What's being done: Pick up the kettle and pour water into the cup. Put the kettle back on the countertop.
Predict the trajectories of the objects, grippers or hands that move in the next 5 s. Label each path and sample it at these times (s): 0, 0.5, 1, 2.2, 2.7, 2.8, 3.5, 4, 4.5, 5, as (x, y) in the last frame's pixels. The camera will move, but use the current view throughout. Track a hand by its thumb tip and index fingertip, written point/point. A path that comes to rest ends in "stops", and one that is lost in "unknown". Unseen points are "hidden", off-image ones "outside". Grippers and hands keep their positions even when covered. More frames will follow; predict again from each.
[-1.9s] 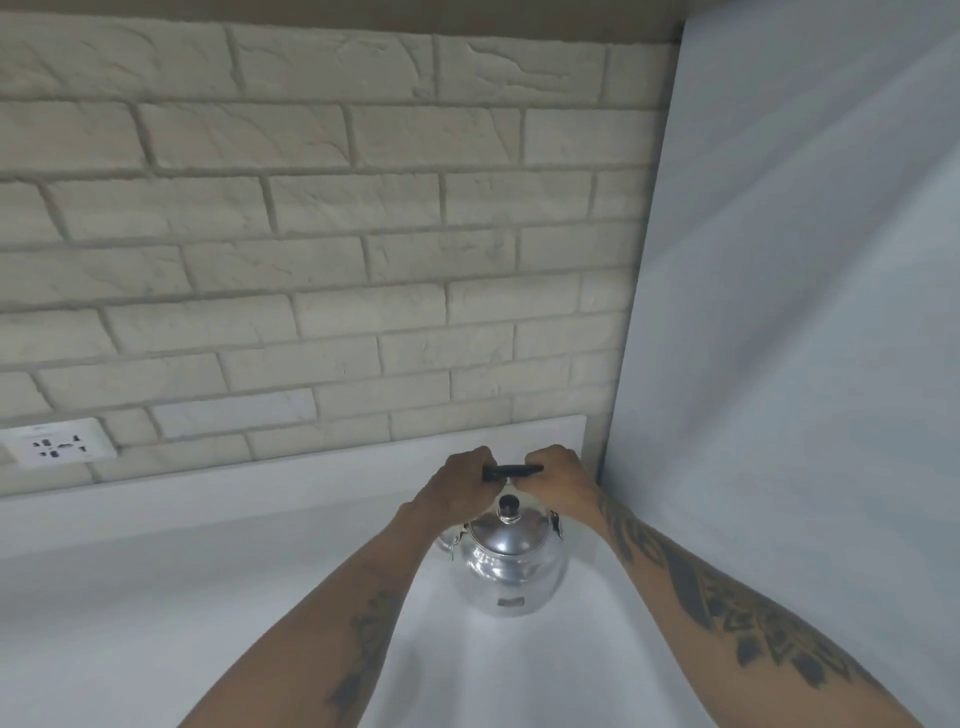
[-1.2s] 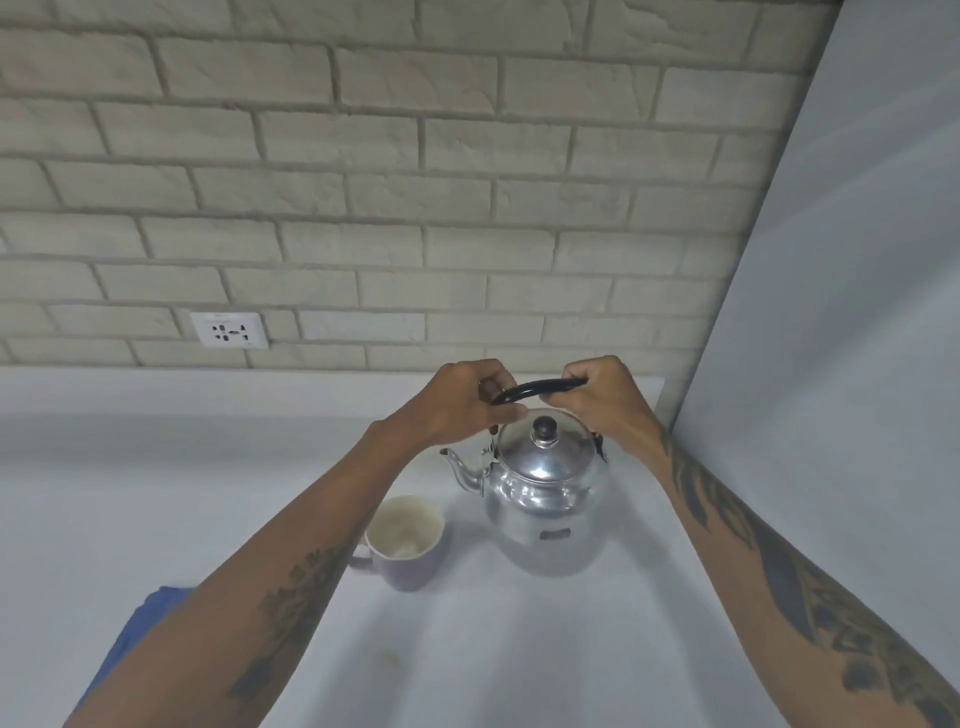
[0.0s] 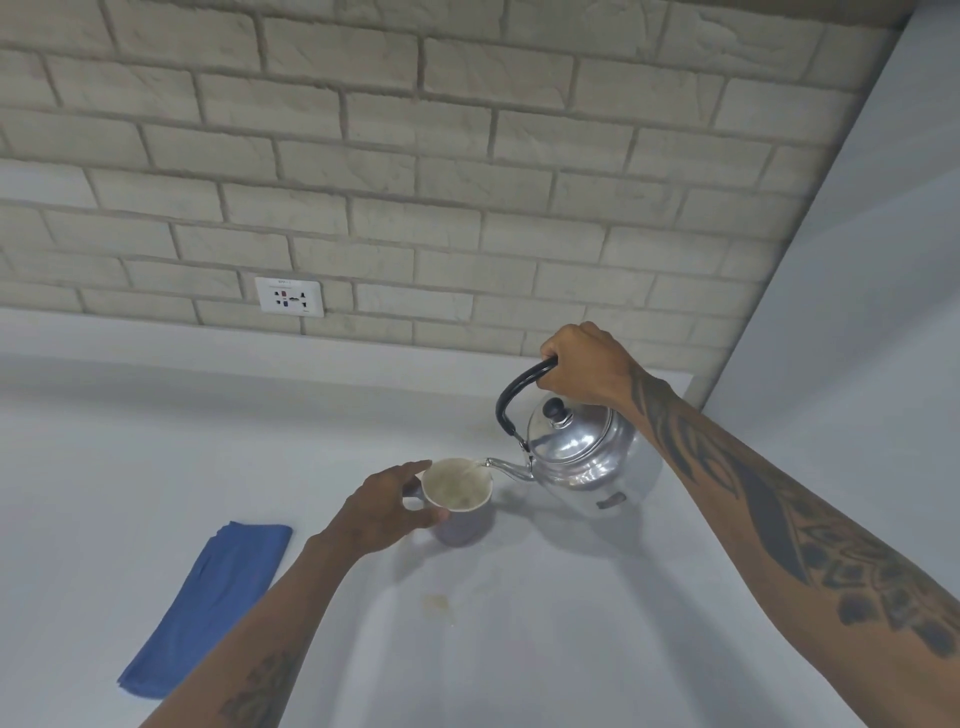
silver kettle with black handle: (585, 450) (585, 447) (588, 438) (599, 436) (598, 441) (595, 449) (596, 482) (634, 440) (638, 437) (621, 429)
left hand: (447, 517)/(432, 466) (447, 516)/(435, 466) (448, 516)/(436, 467) (448, 519)/(441, 470) (448, 519)/(434, 469) (448, 519)/(435, 470) (479, 458)/(459, 405) (625, 362)/(626, 351) (632, 363)/(634, 359) (619, 362)/(622, 364)
right hand: (553, 379)/(564, 386) (554, 377)/(561, 382) (554, 370)/(561, 373) (553, 364)/(564, 367) (562, 367)/(572, 373) (570, 375)/(583, 382) (613, 396)/(634, 398) (662, 357)/(688, 361) (662, 368)/(682, 369) (653, 371)/(663, 373)

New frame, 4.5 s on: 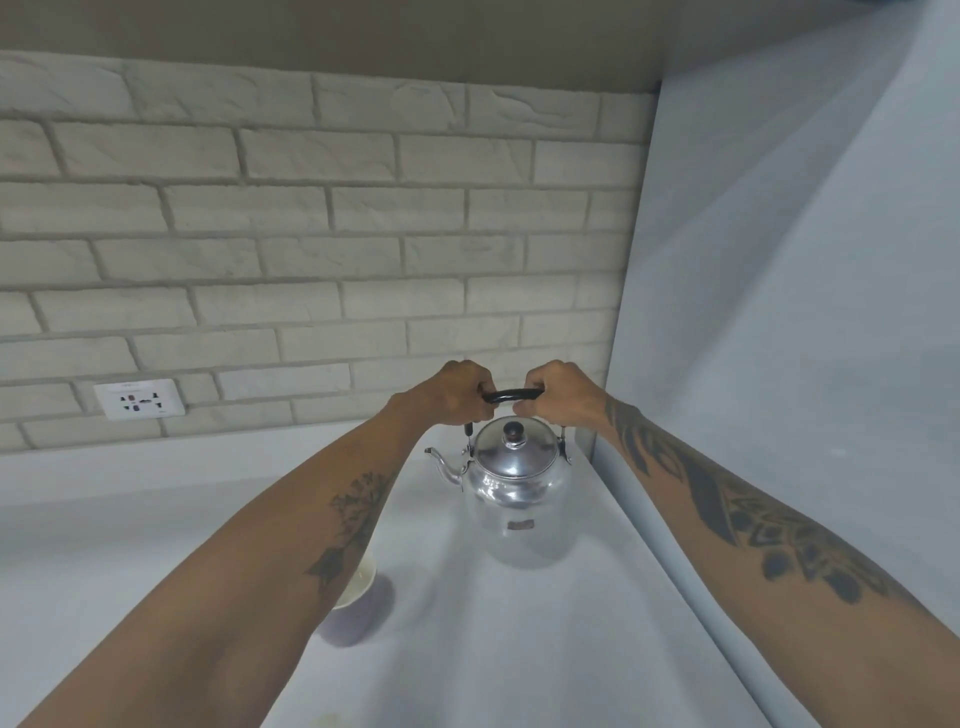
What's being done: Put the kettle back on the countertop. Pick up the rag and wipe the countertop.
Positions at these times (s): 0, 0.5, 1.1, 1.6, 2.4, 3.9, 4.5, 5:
left hand: (488, 412)/(492, 407) (490, 409)/(495, 409) (492, 425)/(493, 421) (484, 420)/(487, 404) (302, 495)/(298, 461) outside outside outside
right hand: (518, 411)/(534, 410) (523, 412)/(532, 412) (522, 425)/(522, 423) (517, 422)/(510, 413) (334, 468)/(327, 438) (88, 710)/(82, 718) (243, 648)/(251, 632) (488, 627)/(497, 609)

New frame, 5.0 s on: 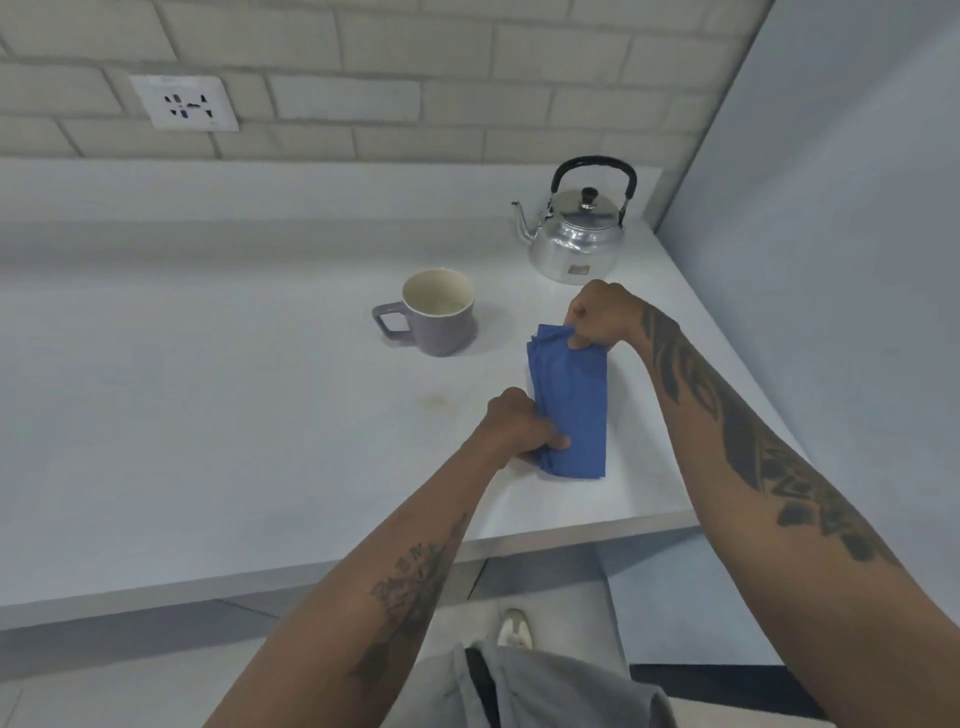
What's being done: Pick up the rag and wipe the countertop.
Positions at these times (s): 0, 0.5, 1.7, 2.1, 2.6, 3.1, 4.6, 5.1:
folded blue rag: (571, 402) (550, 405) (421, 417) (521, 406) (506, 416) (513, 379) (532, 386) (534, 376)
left hand: (572, 445)/(542, 434) (410, 412)/(417, 390) (356, 438)/(355, 410) (357, 436)/(356, 407) (359, 437)/(359, 409) (357, 438)/(358, 409) (530, 406)/(492, 392) (524, 409)/(501, 405)
right hand: (581, 342)/(584, 333) (554, 375)/(547, 368) (403, 426)/(423, 386) (507, 410)/(527, 379) (501, 428)/(503, 392) (489, 387)/(512, 355) (547, 338)/(542, 329) (554, 319)/(555, 318)

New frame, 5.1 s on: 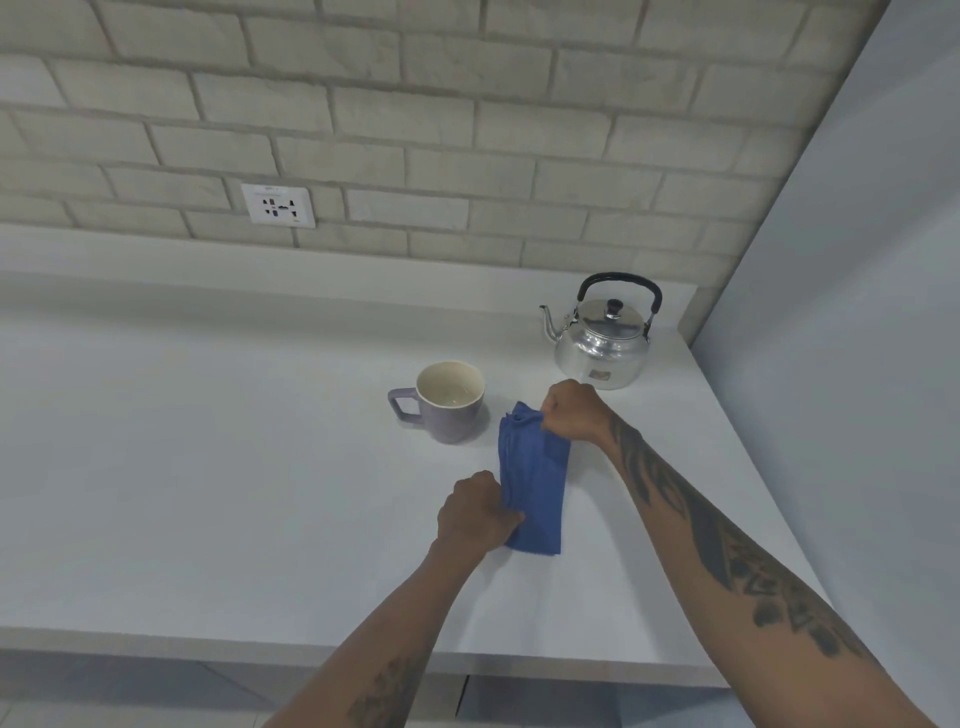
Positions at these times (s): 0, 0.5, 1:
folded blue rag: (533, 479) (428, 428) (258, 457)
left hand: (518, 512)/(495, 504) (425, 485)/(402, 477) (239, 510)/(224, 514)
right hand: (561, 423)/(560, 424) (443, 370)/(429, 357) (282, 387)/(277, 385)

